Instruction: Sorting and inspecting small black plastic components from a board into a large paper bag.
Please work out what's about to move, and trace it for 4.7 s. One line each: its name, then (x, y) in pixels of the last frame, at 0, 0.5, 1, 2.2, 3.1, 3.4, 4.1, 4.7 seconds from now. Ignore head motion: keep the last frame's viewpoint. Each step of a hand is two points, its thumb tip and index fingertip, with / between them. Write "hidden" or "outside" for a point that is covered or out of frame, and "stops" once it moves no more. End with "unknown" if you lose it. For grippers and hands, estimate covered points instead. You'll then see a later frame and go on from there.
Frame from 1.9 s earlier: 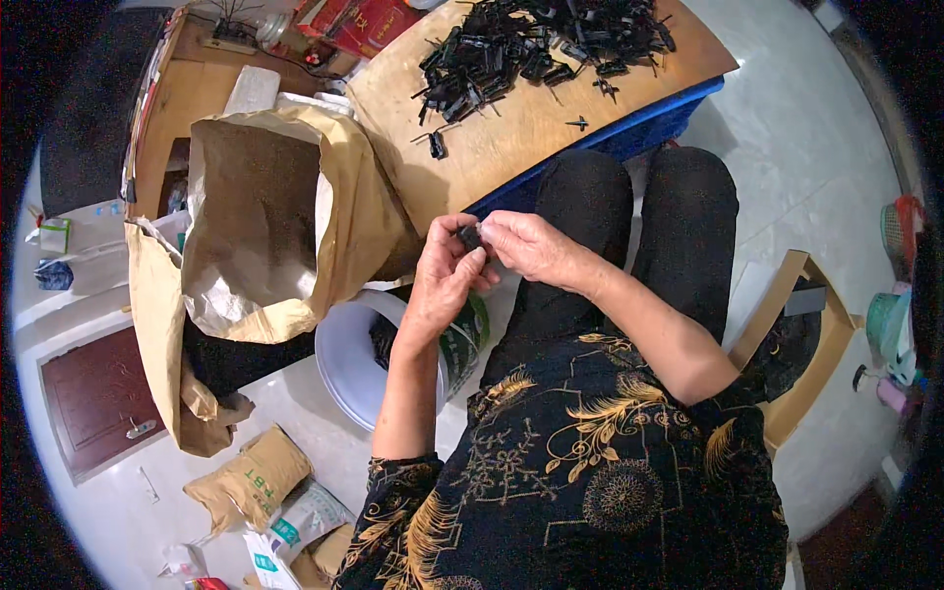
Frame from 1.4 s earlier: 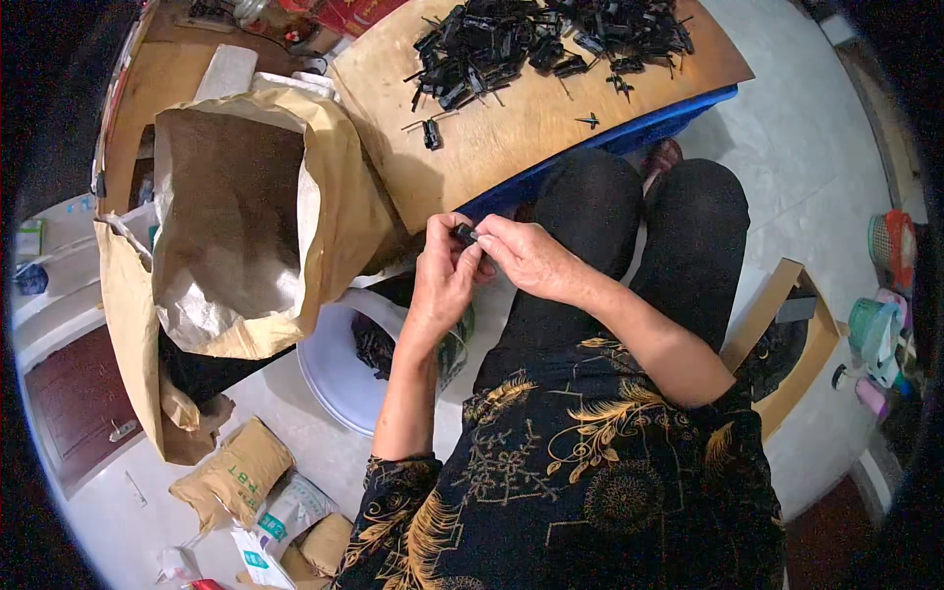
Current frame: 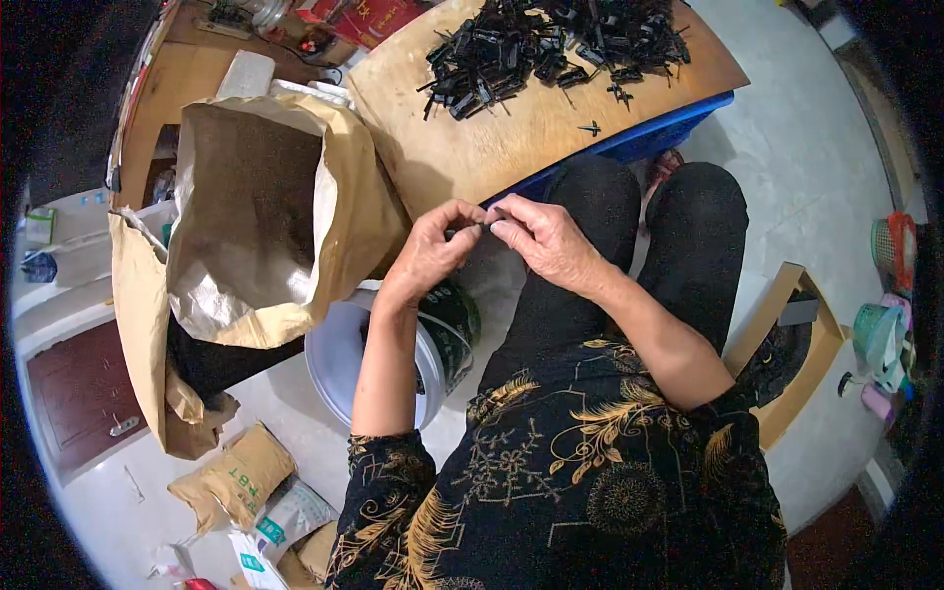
small metal blade: (491, 215) (508, 205) (500, 217) (502, 205) (517, 205) (499, 212) (497, 217) (500, 228)
black plastic component: (470, 227) (495, 222) (485, 219) (461, 201) (502, 229) (493, 216) (482, 218) hidden
left hand: (477, 229)/(481, 220) (511, 246)/(496, 205) (499, 236)/(490, 205) (461, 199)/(457, 180) (509, 238)/(508, 202) (493, 232)/(488, 203) (489, 226)/(488, 199) (381, 312)/(372, 296)
right hand: (498, 226)/(496, 215) (500, 226)/(507, 230) (504, 214)/(506, 229) (503, 208)/(496, 213) (497, 222)/(499, 223) (507, 213)/(489, 212) (497, 217)/(485, 203) (491, 235)/(481, 230)

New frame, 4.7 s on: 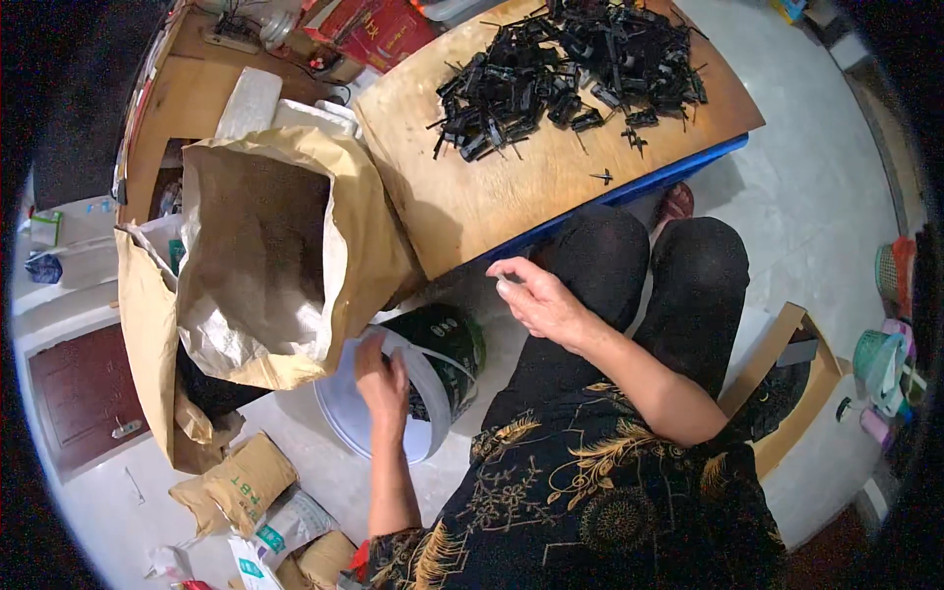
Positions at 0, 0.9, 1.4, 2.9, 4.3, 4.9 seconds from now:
small metal blade: (509, 277) (520, 259) (512, 251) (498, 282) (534, 263) (507, 269)
black plastic component: hidden (449, 171) (477, 262) (489, 280) (510, 286) (499, 266)
left hand: (390, 351)/(381, 334) (452, 176)/(450, 172) (461, 266)/(468, 261) (506, 295)/(492, 272) (509, 297)/(519, 263) (503, 280)/(500, 249)
right hand: (500, 285)/(490, 278) (510, 271)/(502, 261) (516, 256)/(500, 260) (505, 287)/(505, 287) (515, 281)/(505, 278) (511, 273)/(496, 263)

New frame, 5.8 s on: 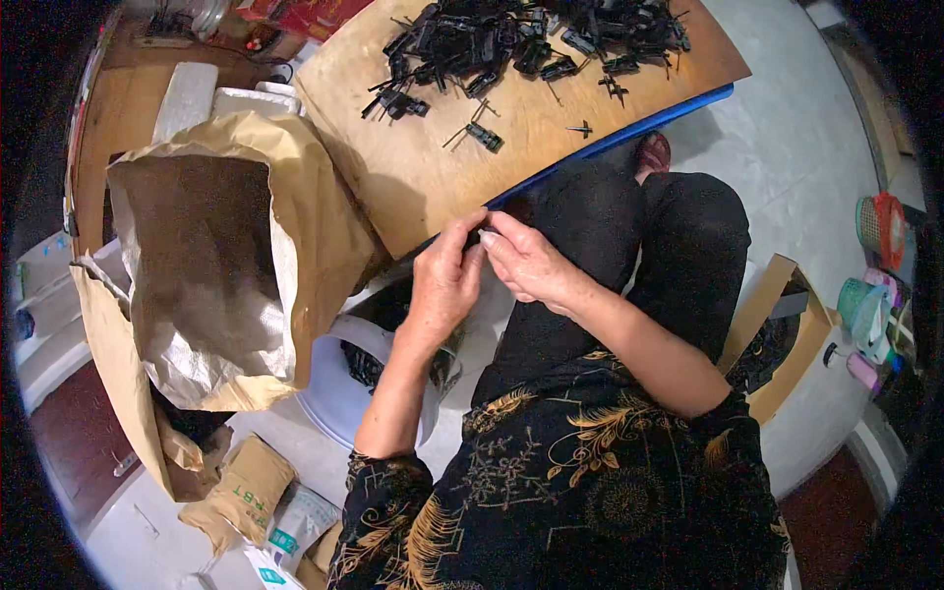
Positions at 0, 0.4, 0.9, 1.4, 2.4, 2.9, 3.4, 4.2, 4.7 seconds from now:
small metal blade: (484, 232) (489, 222) (492, 218) (523, 200) (489, 237) (474, 253) (472, 243) (527, 217) (500, 226)
black plastic component: (484, 137) (484, 137) (453, 157) (504, 248) (467, 275) (464, 258) (467, 254) (511, 265) (483, 275)
left hand: (478, 248)/(481, 214) (449, 126)/(439, 127) (439, 134)/(424, 140) (481, 243)/(473, 250) (493, 277)/(471, 246) (484, 264)/(464, 239) (471, 254)/(461, 232) (479, 256)/(483, 212) (486, 278)/(487, 242)
right hand: (486, 235)/(471, 228) (486, 234)/(474, 219) (486, 230)/(476, 215) (514, 208)/(504, 224) (487, 266)/(487, 272) (483, 262)/(483, 260) (481, 248)/(482, 247) (505, 241)/(492, 236) (479, 247)/(489, 248)

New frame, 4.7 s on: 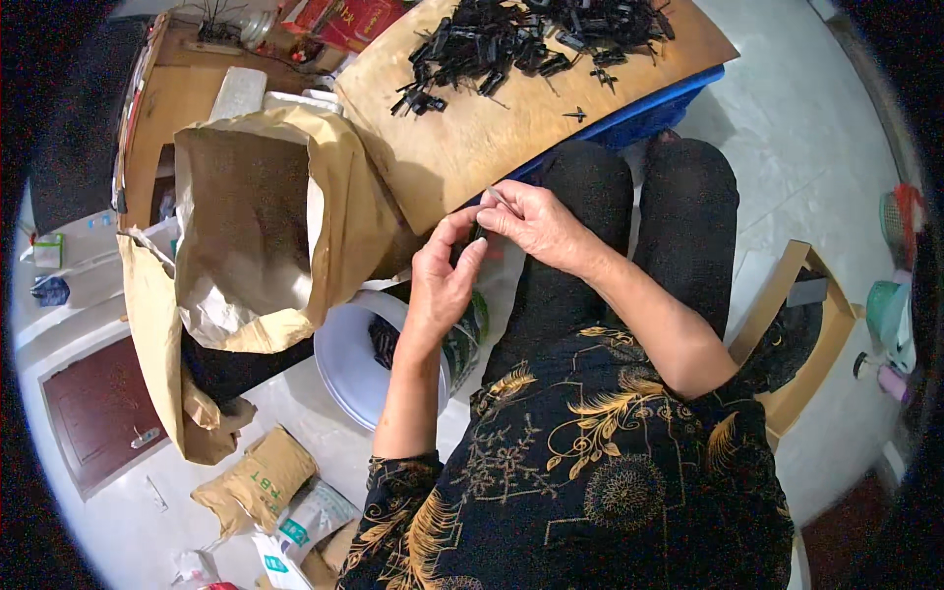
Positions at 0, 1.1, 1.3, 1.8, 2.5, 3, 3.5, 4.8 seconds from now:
small metal blade: (500, 199) (474, 219) (462, 251) (499, 213) (498, 213) (506, 191) (493, 200) hidden
black plastic component: (476, 232) (469, 222) (431, 266) hidden hidden hidden hidden hidden
black plastic component: hidden hidden hidden hidden (425, 114) (436, 144) (477, 217) (472, 225)
left hand: (484, 240)/(484, 208) (470, 231)/(464, 206) (435, 278)/(430, 256) (410, 265)/(398, 249) (420, 121)/(423, 106) (442, 154)/(429, 149) (484, 234)/(460, 215) (489, 239)/(480, 205)
right hand: (480, 216)/(491, 220) (475, 224)/(470, 215) (463, 259)/(455, 248) (494, 222)/(486, 211) (491, 225)/(488, 219) (496, 204)/(492, 191) (494, 216)/(485, 200) (489, 217)/(488, 229)

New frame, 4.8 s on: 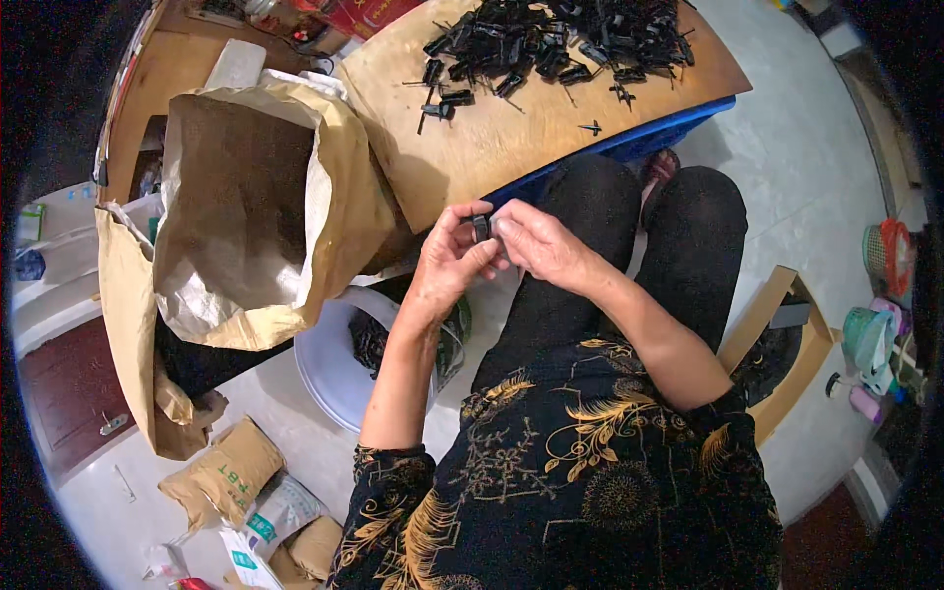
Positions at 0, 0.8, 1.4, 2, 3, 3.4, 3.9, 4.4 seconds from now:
small metal blade: hidden (488, 223) (498, 214) (510, 206) (493, 216) stops
left hand: (497, 243)/(490, 207) (493, 233)/(479, 210) (492, 253)/(505, 205) (512, 253)/(511, 210) (494, 226)/(491, 195) (490, 229)/(492, 198) (447, 99)/(434, 97) (446, 108)/(435, 95)
right hand: (501, 221)/(497, 232) (495, 228)/(495, 229) (509, 227)/(478, 211) (500, 227)/(490, 220) (499, 220)/(484, 211) stops

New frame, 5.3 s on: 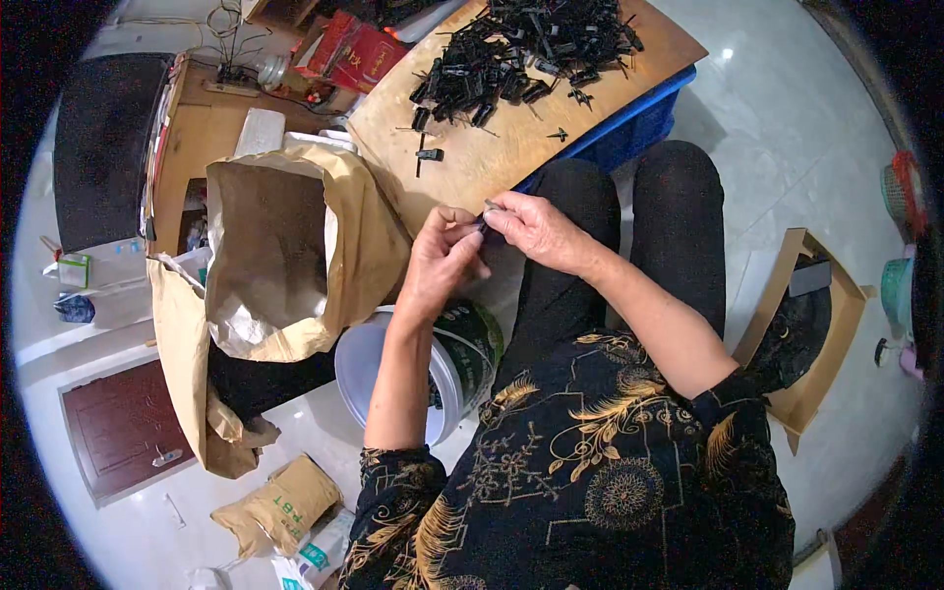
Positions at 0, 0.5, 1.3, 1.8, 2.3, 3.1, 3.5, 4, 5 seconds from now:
small metal blade: (491, 206) (495, 211) (484, 230) (486, 228) (482, 225) (478, 234) (477, 245) (471, 270) (486, 236)
black plastic component: (479, 224) (482, 240) (473, 226) (477, 223) (466, 217) (466, 239) (463, 244) (428, 286) hidden
black plastic component: (429, 153) (429, 153) (429, 153) (429, 153) (429, 153) (429, 153) (429, 153) (429, 153) (440, 179)
left hand: (483, 239)/(469, 224) (492, 254)/(481, 237) (478, 240)/(478, 223) (483, 234)/(477, 214) (471, 233)/(465, 211) (483, 253)/(472, 224) (484, 256)/(471, 238) (442, 289)/(430, 274) (438, 190)/(432, 175)
right hand: (486, 215)/(485, 216) (486, 224)/(493, 235) (488, 232)/(481, 223) (488, 232)/(484, 216) (483, 230)/(473, 229) (480, 238)/(487, 252) (484, 250)/(486, 253) (472, 269)/(476, 276) (482, 246)/(483, 244)

